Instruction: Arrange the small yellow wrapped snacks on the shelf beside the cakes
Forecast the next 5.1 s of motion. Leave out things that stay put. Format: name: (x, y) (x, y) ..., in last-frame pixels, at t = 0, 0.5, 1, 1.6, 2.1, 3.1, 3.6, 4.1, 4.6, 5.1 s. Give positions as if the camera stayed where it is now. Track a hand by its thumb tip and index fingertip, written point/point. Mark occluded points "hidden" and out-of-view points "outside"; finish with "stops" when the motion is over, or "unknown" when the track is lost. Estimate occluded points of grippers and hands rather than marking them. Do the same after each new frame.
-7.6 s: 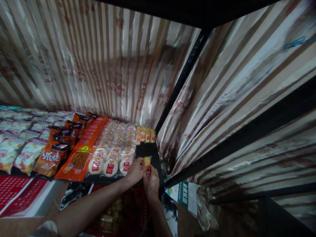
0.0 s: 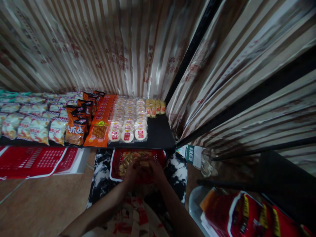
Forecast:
small yellow wrapped snack: (145, 164) (145, 162) (145, 159) (148, 155) (150, 148) (160, 135) (162, 129) (162, 120) (161, 112) (161, 110)
left hand: (141, 167)/(141, 159) (142, 166)/(141, 162) (140, 160)/(140, 158) (145, 153)/(142, 148) (150, 147)/(147, 148) (158, 136)/(159, 134) (157, 131)/(160, 129) (159, 123)/(162, 122) (159, 120)/(159, 114) (159, 121)/(160, 115)

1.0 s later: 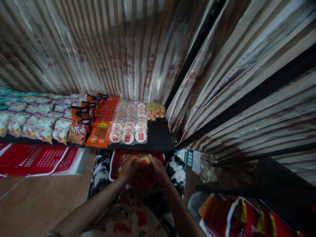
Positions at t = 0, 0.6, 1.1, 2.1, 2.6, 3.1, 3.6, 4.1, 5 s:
small yellow wrapped snack: (144, 160) (148, 156) (150, 150) (159, 137) (162, 132) (162, 123) (161, 115) stops
left hand: (139, 161)/(140, 160) (145, 154)/(141, 150) (150, 149)/(146, 149) (157, 139)/(159, 137) (157, 134)/(160, 132) (159, 126)/(162, 125) (159, 124)/(159, 118) stops
right hand: (150, 156)/(148, 163) (154, 157)/(150, 155) (156, 154)/(152, 153) (158, 143)/(160, 140) (160, 136)/(162, 134) (162, 128)/(163, 126) (161, 120)/(163, 119) (160, 118)/(162, 117) (160, 118)/(162, 116)

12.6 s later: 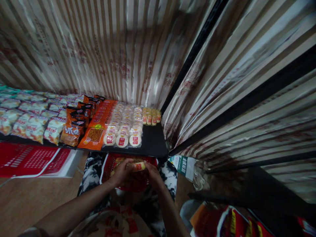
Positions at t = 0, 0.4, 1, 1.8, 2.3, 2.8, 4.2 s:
small yellow wrapped snack: (139, 166) (141, 162) (146, 154) (156, 139) (159, 134) (161, 128) (161, 119)
left hand: (133, 165)/(134, 161) (140, 161)/(138, 156) (144, 152)/(146, 147) (155, 139)/(154, 133) (155, 135)/(157, 131) (157, 129)/(158, 125) (156, 125)/(157, 123)
right hand: (145, 161)/(142, 164) (149, 163)/(145, 164) (152, 158)/(151, 155) (157, 145)/(158, 140) (158, 139)/(161, 134) unknown

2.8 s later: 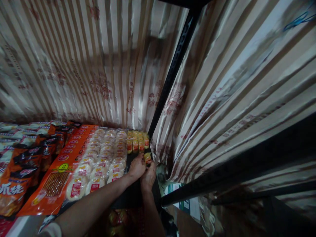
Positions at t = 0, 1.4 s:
small yellow wrapped snack: (147, 159) (147, 145)
left hand: (143, 162)/(145, 155) (143, 154)/(143, 150)

